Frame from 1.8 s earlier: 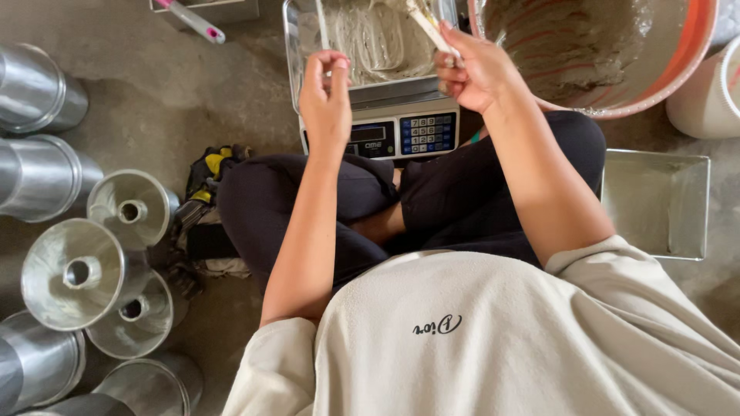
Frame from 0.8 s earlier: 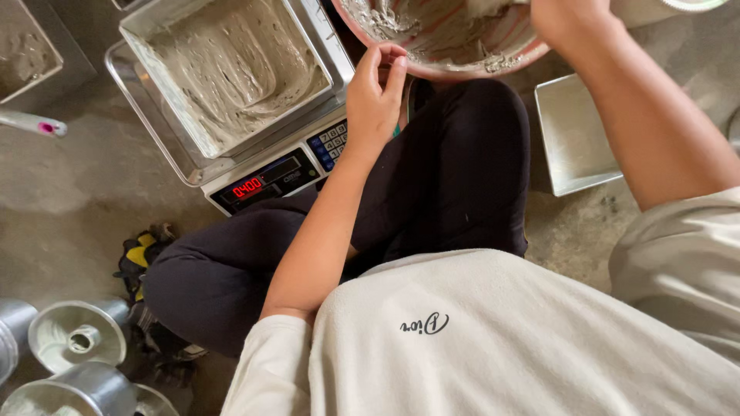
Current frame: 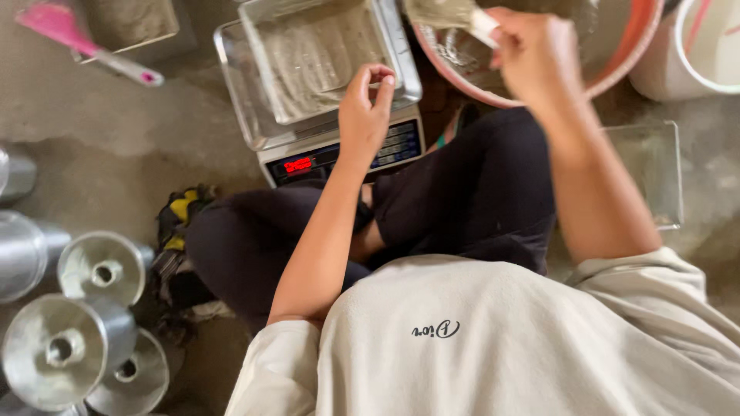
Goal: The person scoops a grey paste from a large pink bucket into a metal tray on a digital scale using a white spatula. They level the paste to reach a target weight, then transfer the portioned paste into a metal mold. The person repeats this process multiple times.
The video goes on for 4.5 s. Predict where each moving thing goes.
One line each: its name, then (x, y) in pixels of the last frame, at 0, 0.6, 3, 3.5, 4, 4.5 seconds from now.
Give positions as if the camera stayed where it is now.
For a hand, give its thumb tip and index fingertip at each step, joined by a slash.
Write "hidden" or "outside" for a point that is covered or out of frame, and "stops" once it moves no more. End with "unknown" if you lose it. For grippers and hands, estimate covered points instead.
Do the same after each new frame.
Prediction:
white plastic spoon: (457, 14) (339, 37) hidden (522, 10) (607, 108) (397, 89)
square metal pan with paste: (317, 55) (336, 45) hidden hidden hidden hidden
left hand: (390, 77)/(388, 73) (288, 86)/(275, 81) outside (491, 16)/(492, 8) (565, 138)/(573, 136) (403, 118)/(418, 109)
right hand: (500, 34)/(490, 15) (376, 72)/(369, 57) unknown

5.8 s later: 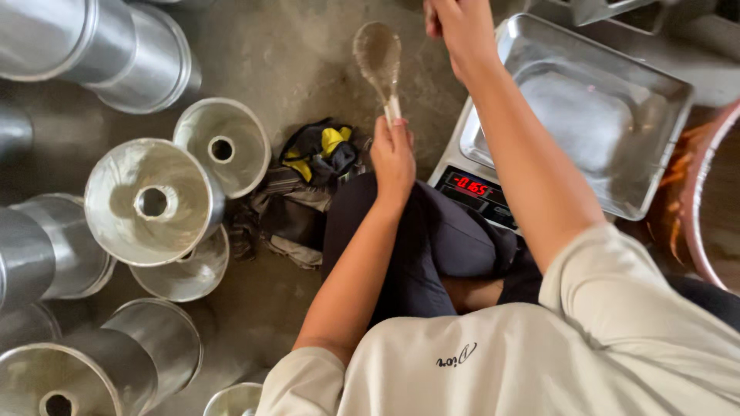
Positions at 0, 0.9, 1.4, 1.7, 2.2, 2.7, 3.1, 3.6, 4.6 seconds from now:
white plastic spoon: (382, 72) outside outside outside outside outside (731, 143) outside (735, 123)
left hand: (397, 120)/(405, 128) (675, 197)/(675, 194) (706, 171)/(698, 164) (701, 167)/(695, 154) (696, 164)/(695, 151) (690, 162)/(684, 153) (666, 167)/(665, 179) (679, 150)/(686, 166) (678, 167)/(678, 157)
right hand: outside/(439, 22) outside outside outside outside outside outside outside outside

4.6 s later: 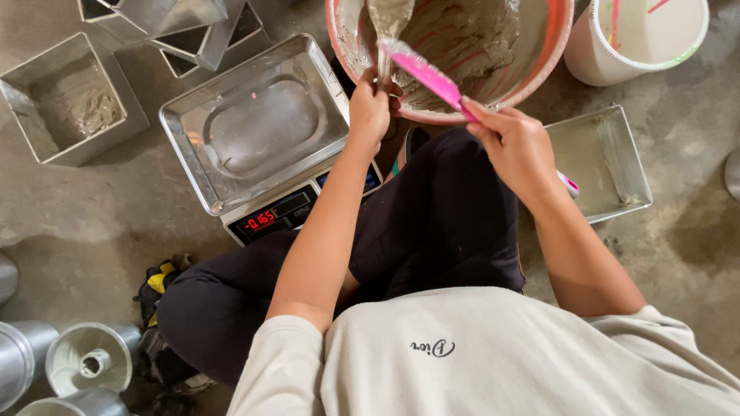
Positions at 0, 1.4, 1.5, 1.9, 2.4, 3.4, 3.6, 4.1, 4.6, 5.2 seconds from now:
white plastic spoon: (388, 25) (407, 35) (404, 35) (391, 31) (540, 30) hidden hidden hidden hidden hidden
empty square metal pan: (594, 165) (594, 165) (594, 165) (594, 165) (594, 165) (594, 165) (643, 202) (617, 202) (667, 197) (289, 94)
pink spatula with grey handle: (462, 104) (506, 57) (513, 35) (503, 48) (602, 70) (643, 180) (661, 203) (663, 217) (546, 160) (367, 73)
left hand: (385, 80)/(386, 71) (371, 92)/(373, 68) (373, 88)/(371, 67) (393, 73)/(400, 64) (521, 62)/(511, 47) (562, 180)/(568, 162) (556, 231)/(544, 217) (535, 222)/(528, 203) (543, 184)/(526, 162) (225, 115)/(216, 104)
right hand: (475, 126)/(471, 97) (519, 76)/(515, 52) (523, 59)/(518, 32) (514, 65)/(516, 48) (570, 64)/(587, 49) (651, 139)/(653, 149) (642, 195)/(651, 192) (648, 222)/(656, 219) (714, 189)/(724, 188) (355, 84)/(372, 85)

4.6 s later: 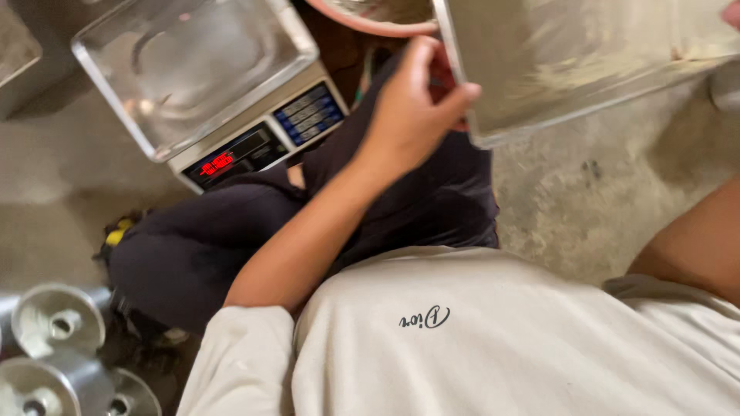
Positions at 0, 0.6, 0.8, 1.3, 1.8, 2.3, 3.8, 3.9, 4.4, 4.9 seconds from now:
empty square metal pan: (578, 58) (204, 52) (212, 46) (187, 56) stops
pink spatula with grey handle: (504, 65) (277, 9) (282, 18) (283, 4) outside (348, 4) (4, 225) (10, 226) (61, 143) (204, 135)
black and yellow cloth: (120, 235) (120, 235) (120, 235) (120, 235) (120, 235) (120, 235) (88, 228) (80, 231) (38, 178) (169, 147)
left hand: (474, 87)/(454, 67) (142, 95)/(131, 86) (156, 89)/(143, 80) (167, 94)/(144, 80) (319, 129)/(321, 122) (320, 137)/(322, 127) (96, 236)/(90, 231) (77, 232)/(71, 233) outside (102, 147)/(156, 138)
right hand: (686, 48)/(698, 44) (268, 26)/(288, 23) (273, 31)/(291, 29) (253, 2)/(268, 5) outside outside outside/(9, 242) outside/(13, 242) (23, 156)/(40, 162) (184, 166)/(171, 151)

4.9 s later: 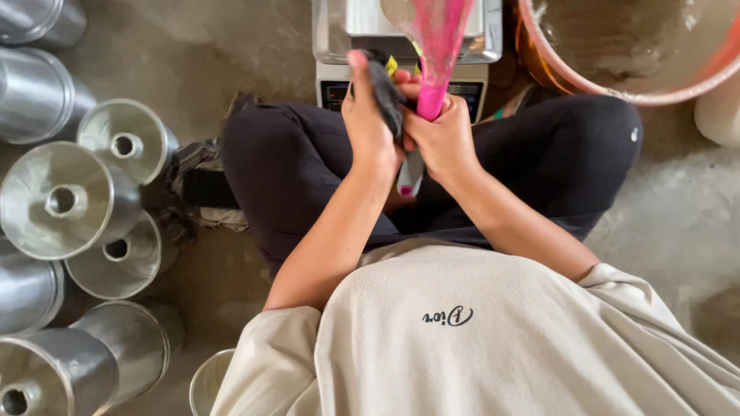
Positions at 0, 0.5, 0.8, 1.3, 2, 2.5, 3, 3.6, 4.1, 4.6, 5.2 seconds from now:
pink spatula with grey handle: (431, 92) (628, 122) outside (733, 144) (628, 121) (425, 105) (377, 109) (457, 87) outside (717, 84) (658, 82)
black and yellow cloth: (385, 87) (529, 87) (592, 141) (581, 137) (427, 191) (385, 109) (356, 141) (225, 138) stops
left hand: (354, 59)/(391, 75) (543, 64)/(509, 41) (665, 128)/(675, 113) (633, 179)/(636, 174) (441, 165)/(438, 165) (370, 87)/(376, 81) (318, 105)/(343, 111) (246, 64)/(224, 48) (519, 111)/(525, 105) (492, 108)/(498, 102) (481, 112)/(490, 104)
right hand: (396, 109)/(392, 91) (571, 115)/(583, 108) outside (707, 122)/(714, 123) (593, 114)/(597, 110) (391, 134)/(401, 104) (361, 143)/(361, 140) (425, 114)/(419, 102) outside unknown

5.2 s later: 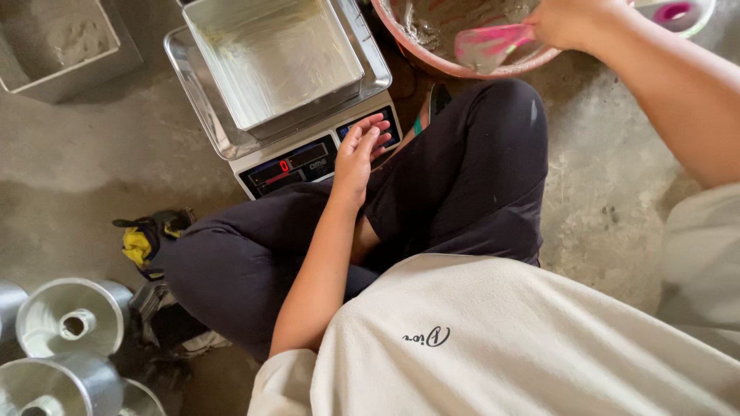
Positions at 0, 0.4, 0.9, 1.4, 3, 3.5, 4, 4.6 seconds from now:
pink spatula with grey handle: (538, 30) (451, 28) outside outside hidden hidden hidden (371, 62)
large pink bucket: (474, 29) (474, 29) outside outside hidden hidden hidden hidden
left hand: (373, 131)/(380, 118) (394, 121)/(397, 109) (417, 75)/(415, 74) outside outside outside outside outside
right hand: (530, 33)/(531, 29) (450, 33)/(448, 19) outside outside unknown

